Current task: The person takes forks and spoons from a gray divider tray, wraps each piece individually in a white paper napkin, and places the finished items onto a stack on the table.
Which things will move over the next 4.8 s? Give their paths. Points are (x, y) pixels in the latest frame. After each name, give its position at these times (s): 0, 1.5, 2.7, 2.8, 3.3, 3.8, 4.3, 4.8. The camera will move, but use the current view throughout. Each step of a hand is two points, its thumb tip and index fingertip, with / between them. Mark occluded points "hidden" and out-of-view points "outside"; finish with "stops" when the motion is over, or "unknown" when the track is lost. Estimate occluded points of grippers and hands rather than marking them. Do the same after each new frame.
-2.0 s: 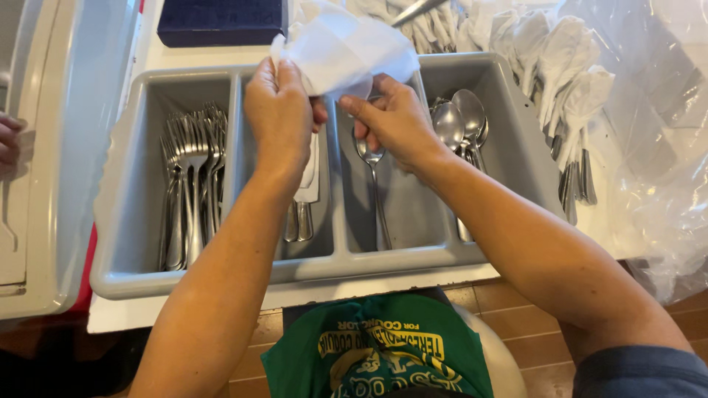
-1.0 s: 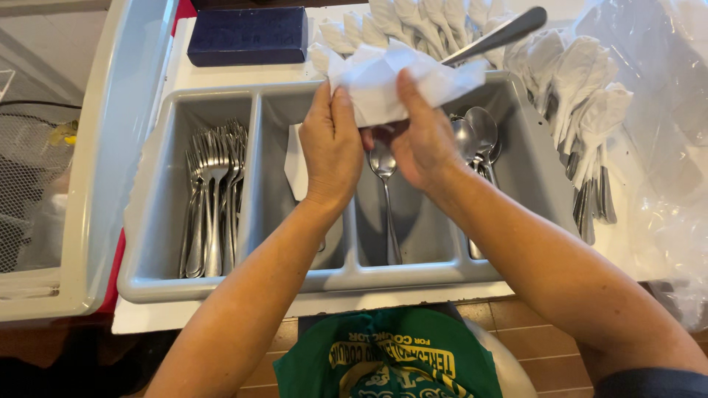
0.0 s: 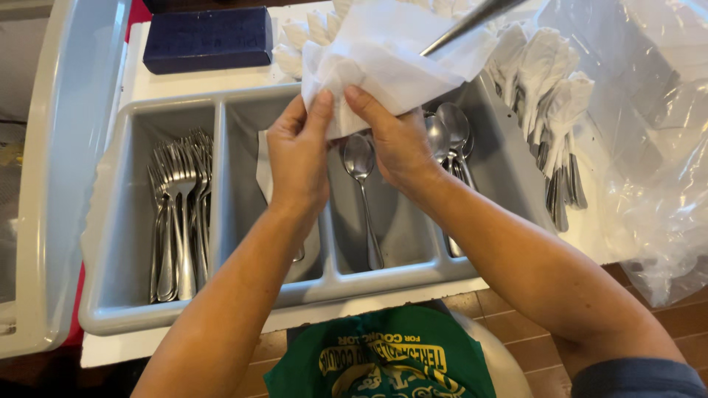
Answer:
white paper napkin: (385, 61) (387, 69) (345, 134) (343, 136) (356, 139) (376, 139) (385, 130) (394, 125)
long-handled metal utensil: (427, 52) (422, 62) (353, 171) (353, 173) (362, 178) (373, 179) (380, 172) (389, 165)
left hand: (321, 95)/(333, 84) (330, 103)/(329, 94) (326, 99)/(323, 90) (324, 100)/(321, 92) (341, 106)/(340, 98) (370, 122)/(372, 132) (381, 110)/(384, 120) (394, 112)/(393, 117)
right hand: (351, 96)/(350, 81) (359, 91)/(357, 80) (346, 104)/(338, 108) (349, 116)/(343, 117) (349, 124)/(337, 55) (366, 114)/(347, 74) (383, 102)/(356, 77) (383, 86)/(362, 69)

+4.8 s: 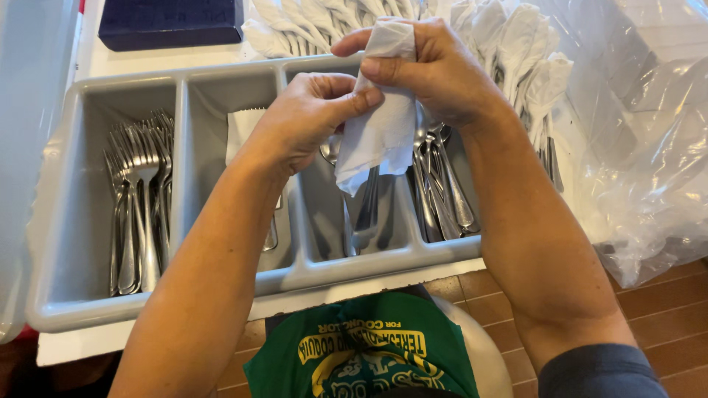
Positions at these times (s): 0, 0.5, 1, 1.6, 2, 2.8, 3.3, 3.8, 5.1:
white paper napkin: (379, 111) (376, 109) (382, 75) (415, 30) (403, 59) (375, 60) (390, 71) (381, 39) (262, 47)
long-handled metal utensil: (374, 153) (360, 154) (376, 100) (371, 92) (386, 86) (375, 113) (384, 122) (371, 118) (309, 74)
left hand: (379, 97)/(378, 103) (373, 97)/(374, 105) (366, 92)/(359, 74) (398, 110)/(387, 88) (381, 102)/(375, 88) (382, 99)/(364, 102) (393, 123)/(380, 111) (383, 111)/(362, 85) (264, 27)/(261, 22)
right hand: (368, 69)/(346, 51) (362, 74)/(343, 52) (366, 50)/(357, 31) (404, 34)/(396, 28) (384, 22)/(371, 20) (397, 7)/(388, 5) (408, 21)/(368, 22) (364, 46)/outside (338, 104)/(323, 72)

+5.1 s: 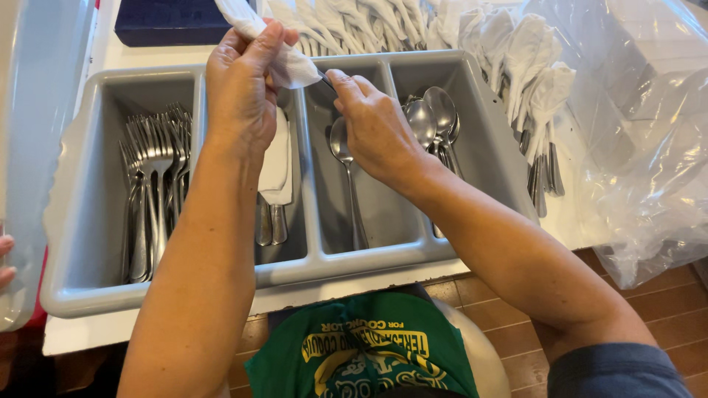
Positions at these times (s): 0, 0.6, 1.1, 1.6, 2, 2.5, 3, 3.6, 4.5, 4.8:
white paper napkin: (271, 46) (306, 28) (266, 20) (259, 17) (249, 14) (259, 4) (352, 33) (402, 23) (401, 16) outside
long-handled metal utensil: (315, 74) (325, 75) (304, 78) (301, 76) (299, 72) (297, 72) (348, 94) (387, 89) (393, 87) (400, 78)
left hand: (273, 27)/(270, 23) (288, 37)/(283, 26) (284, 37)/(285, 38) (285, 37)/(292, 39) (280, 36)/(292, 41) (279, 36)/(291, 37) (353, 89)/(359, 82) (385, 128)/(380, 126) (397, 136)/(390, 140) (394, 143)/(401, 147)
right hand: (343, 104)/(330, 72) (337, 89)/(319, 104) (323, 106)/(309, 105) (326, 100)/(313, 104) (324, 101)/(312, 111) (323, 115)/(310, 125) (341, 75)/(325, 76) (389, 28)/(373, 49) (397, 32)/(380, 61) (422, 17)/(395, 54)

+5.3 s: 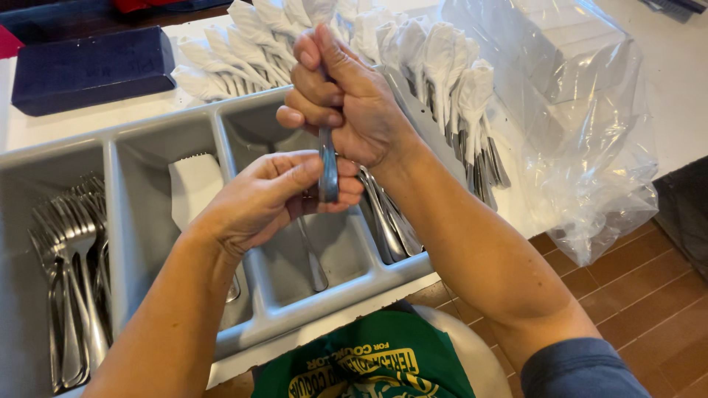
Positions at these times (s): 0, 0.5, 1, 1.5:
white paper napkin: (317, 11) (259, 35) (193, 108) (208, 50)
long-handled metal utensil: (324, 94) (293, 112) (245, 158) (259, 123)
left hand: (322, 164)/(342, 170) (331, 198)/(317, 193) (164, 75)/(193, 64) (238, 109)/(279, 90)
right hand: (328, 32)/(313, 73) (286, 90)/(284, 120) (237, 152)/(250, 181) (262, 112)/(270, 150)

